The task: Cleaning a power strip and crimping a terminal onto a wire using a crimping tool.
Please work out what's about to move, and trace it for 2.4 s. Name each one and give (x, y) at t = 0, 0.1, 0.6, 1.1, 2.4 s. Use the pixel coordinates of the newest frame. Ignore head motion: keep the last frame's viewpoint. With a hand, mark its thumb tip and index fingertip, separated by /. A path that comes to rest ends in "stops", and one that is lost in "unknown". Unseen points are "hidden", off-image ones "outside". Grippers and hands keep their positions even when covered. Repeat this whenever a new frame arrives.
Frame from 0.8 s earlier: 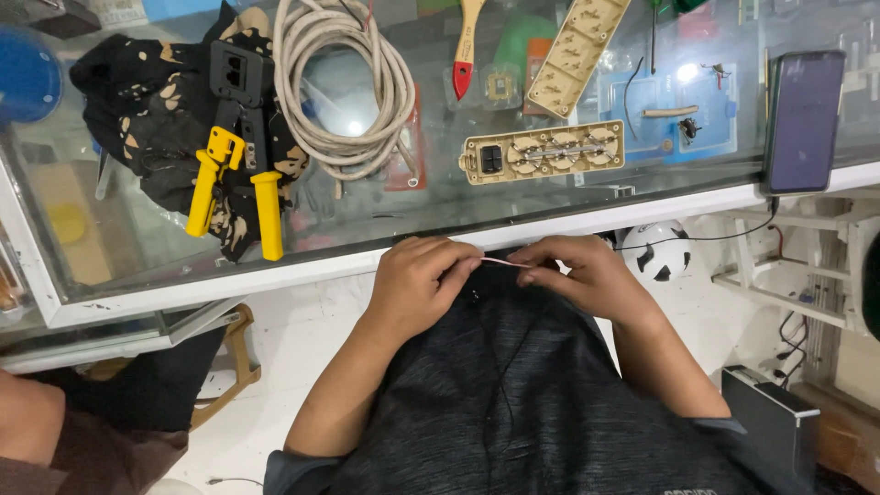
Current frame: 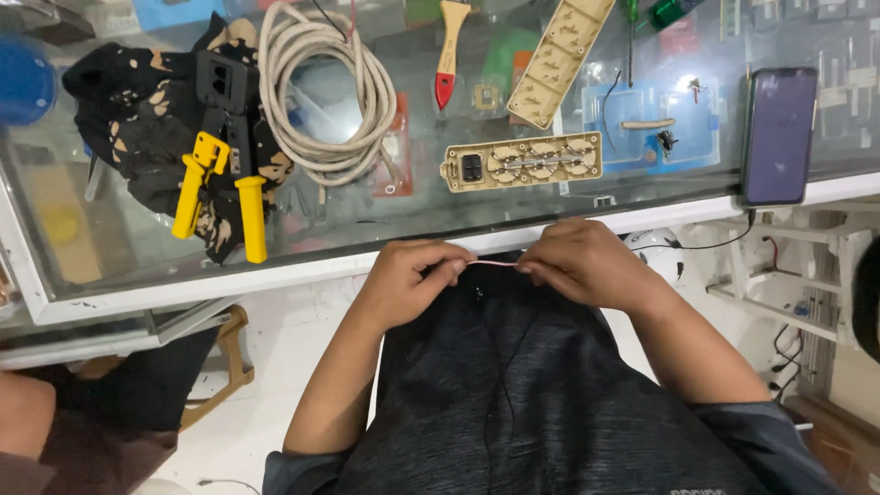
short thin pale wire: (495, 263) (499, 255) (506, 202) hidden hidden
beige power strip body with black switch: (523, 162) (523, 162) (529, 163) (539, 176) (609, 198)
left hand: (463, 260)/(473, 261) (468, 245)/(478, 245) (460, 197)/(454, 158) (481, 199)/(463, 164) (536, 255)/(494, 195)
right hand: (523, 265)/(521, 271) (527, 253)/(525, 256) (549, 203)/(555, 172) (555, 187)/(542, 154) (633, 228)/(624, 164)

